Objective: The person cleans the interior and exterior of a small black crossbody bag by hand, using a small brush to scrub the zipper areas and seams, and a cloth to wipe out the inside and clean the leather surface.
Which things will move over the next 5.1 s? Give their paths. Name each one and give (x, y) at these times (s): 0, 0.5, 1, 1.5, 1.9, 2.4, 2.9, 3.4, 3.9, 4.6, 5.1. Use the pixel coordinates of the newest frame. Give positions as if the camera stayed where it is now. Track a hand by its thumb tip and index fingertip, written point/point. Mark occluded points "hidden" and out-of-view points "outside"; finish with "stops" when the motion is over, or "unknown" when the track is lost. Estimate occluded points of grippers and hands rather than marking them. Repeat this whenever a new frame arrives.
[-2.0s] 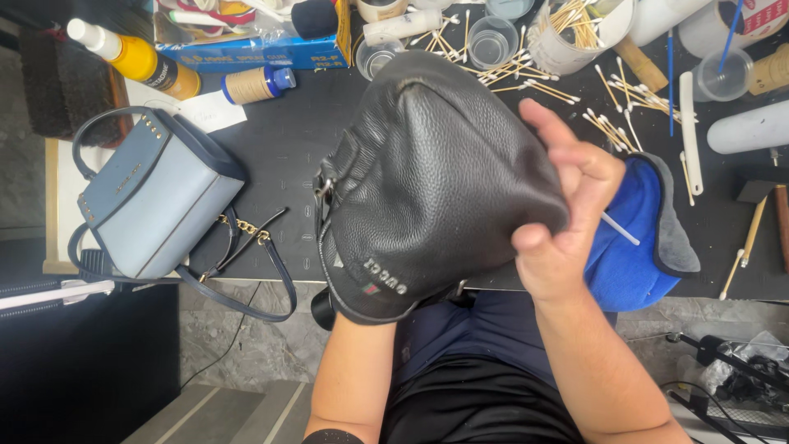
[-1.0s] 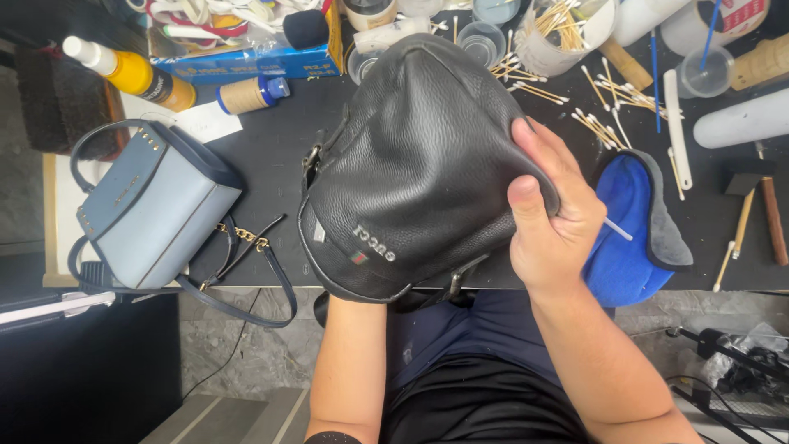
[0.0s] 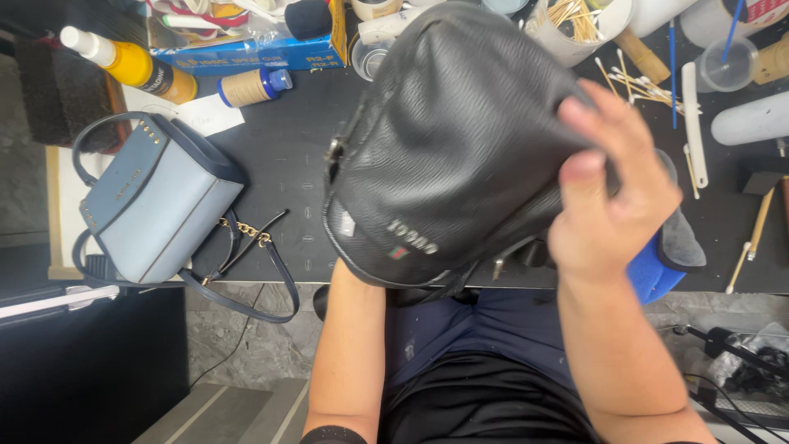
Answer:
black leather Gucci crossbody bag: (454, 150) (439, 173) (426, 180) (435, 190) (433, 203) (467, 177) (468, 147) (439, 205) (406, 188) (459, 146) (457, 143)
right hand: (572, 158)/(575, 112) (524, 177)/(522, 131) (506, 204)/(503, 159) (527, 182)/(518, 154) (527, 203)/(515, 164) (579, 165)/(577, 126) (552, 163)/(547, 105) (555, 245)/(527, 177) (440, 250)/(478, 162) (535, 147)/(552, 88) (532, 107)/(554, 39)

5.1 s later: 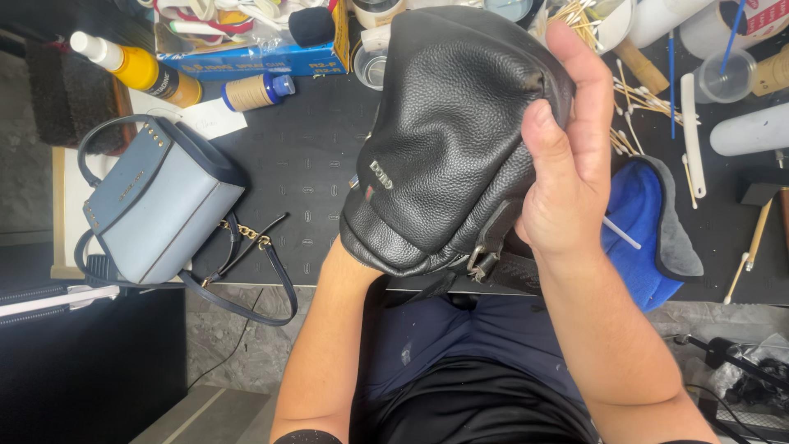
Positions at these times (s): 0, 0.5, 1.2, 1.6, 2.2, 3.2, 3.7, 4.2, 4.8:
black leather Gucci crossbody bag: (459, 146) (437, 133) (405, 181) (425, 183) (410, 182) (378, 180) (365, 156) (386, 150) (414, 208)
right hand: (534, 112)/(556, 44) (403, 272)/(519, 141) (479, 234)/(504, 175) (478, 228)/(516, 170) (499, 214)/(522, 190) (374, 334)/(388, 308) (382, 284)/(382, 263) (388, 315)/(389, 267) (532, 159)/(490, 75)

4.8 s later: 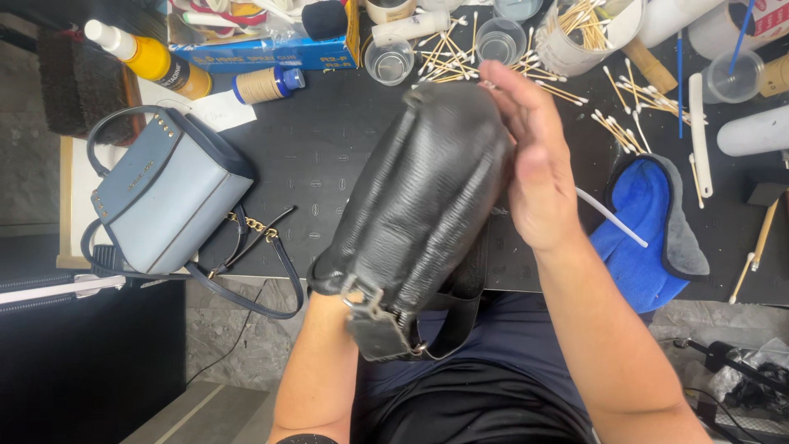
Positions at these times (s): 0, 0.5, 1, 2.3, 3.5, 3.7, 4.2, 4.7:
black leather Gucci crossbody bag: (419, 207) (469, 174) (584, 133) (576, 147) (463, 160) (453, 157) (437, 164) (443, 161)
left hand: (439, 219)/(448, 196) (447, 212)/(453, 184) (415, 242)/(393, 222) (462, 251)/(448, 199) (432, 287)/(426, 235) (408, 228)/(406, 225) (407, 234)/(402, 224) (401, 203)/(397, 191)
right hand: (541, 157)/(498, 73) (521, 200)/(571, 94) (720, 97)/(701, 14) (631, 117)/(600, 93) (452, 277)/(539, 130) (448, 260)/(521, 145) (466, 245)/(476, 242) (452, 270)/(460, 276)

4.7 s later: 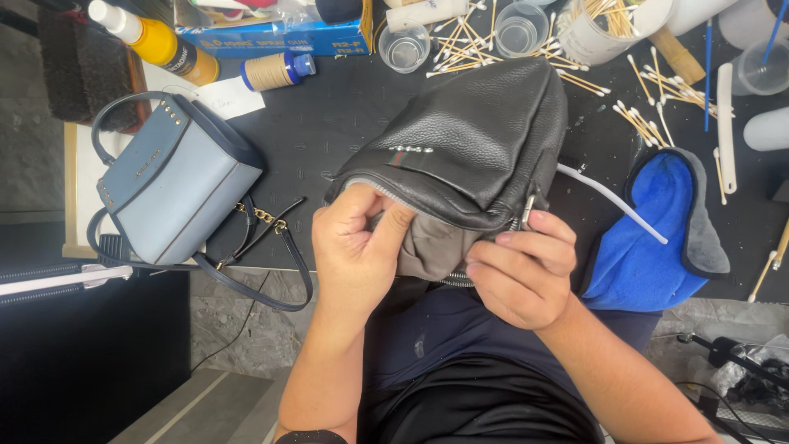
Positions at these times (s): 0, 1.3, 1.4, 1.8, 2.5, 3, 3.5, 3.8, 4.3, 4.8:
black leather Gucci crossbody bag: (459, 154) (466, 154) (464, 157) (451, 152) (441, 156) (471, 148) (474, 145) (490, 129) (475, 129) (473, 136)
left hand: (415, 196)/(411, 184) (453, 243)/(461, 224) (450, 255)/(456, 242) (438, 235)/(439, 213) (460, 265)/(456, 258) (493, 272)/(474, 237) (467, 290)/(457, 281) (457, 250)/(488, 231) (468, 211)/(465, 201) (414, 230)/(428, 213)
right hand: (463, 267)/(472, 273) (467, 277)/(478, 236) (475, 273)/(479, 244) (485, 230)/(479, 238) (476, 231)/(488, 233) (546, 191)/(553, 204) (519, 265)/(526, 253) (531, 270)/(557, 250) (516, 272)/(518, 265) (454, 234)/(465, 217)

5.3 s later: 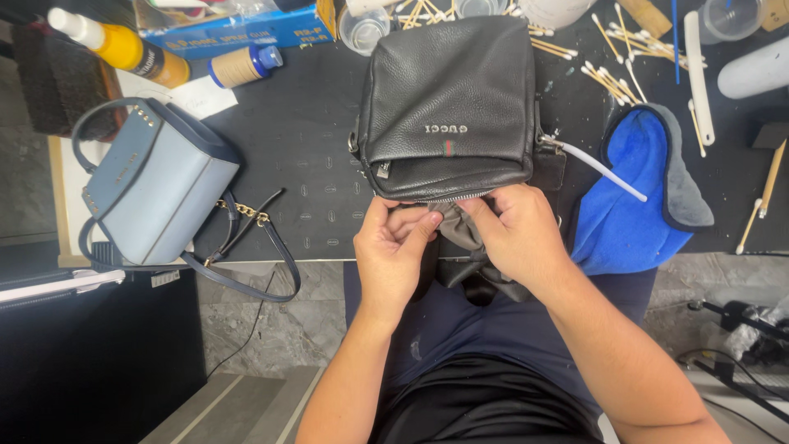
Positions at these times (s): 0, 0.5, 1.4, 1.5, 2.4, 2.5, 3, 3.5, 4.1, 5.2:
left hand: (436, 215)/(417, 195) (451, 230)/(414, 197) (442, 233)/(421, 206) (441, 231)/(419, 206) (439, 235)/(427, 221) (439, 238)/(425, 218) (450, 246)/(421, 218) (438, 237)/(421, 232) (453, 245)/(443, 232) (446, 248)/(434, 247)
right hand: (464, 200)/(457, 192) (459, 210)/(471, 214) (468, 234)/(464, 200) (470, 232)/(465, 193) (471, 223)/(462, 193) (463, 239)/(461, 194) (463, 243)/(457, 216) (470, 230)/(462, 220) (472, 224)/(455, 208) (477, 248)/(466, 230)

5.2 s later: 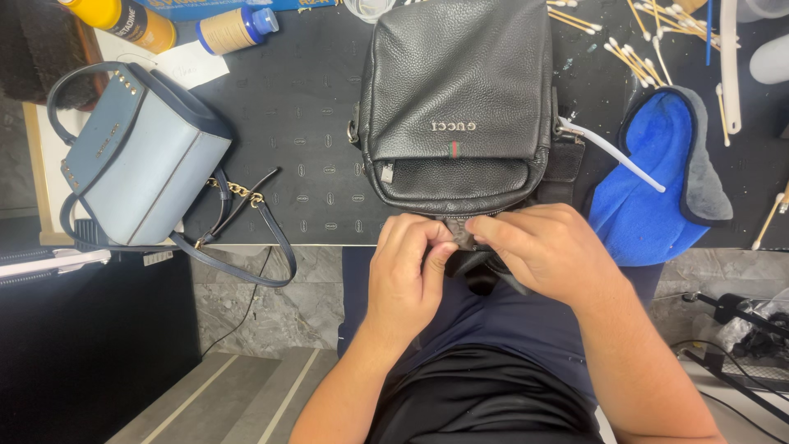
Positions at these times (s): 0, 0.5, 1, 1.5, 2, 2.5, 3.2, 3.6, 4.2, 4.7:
left hand: (455, 242)/(442, 240) (462, 244)/(449, 238) (461, 259)/(453, 250) (442, 244)/(431, 222) (454, 244)/(434, 235) (435, 253)/(440, 217) (468, 278)/(424, 284) (447, 240)/(441, 215) (418, 221)/(416, 228) (414, 221)/(416, 225)
right hand: (486, 242)/(476, 224) (477, 252)/(477, 242) (478, 244)/(474, 228) (461, 260)/(472, 244) (462, 231)/(466, 224) (464, 228)/(468, 227) (464, 229)/(469, 226) (462, 231)/(465, 222) stops

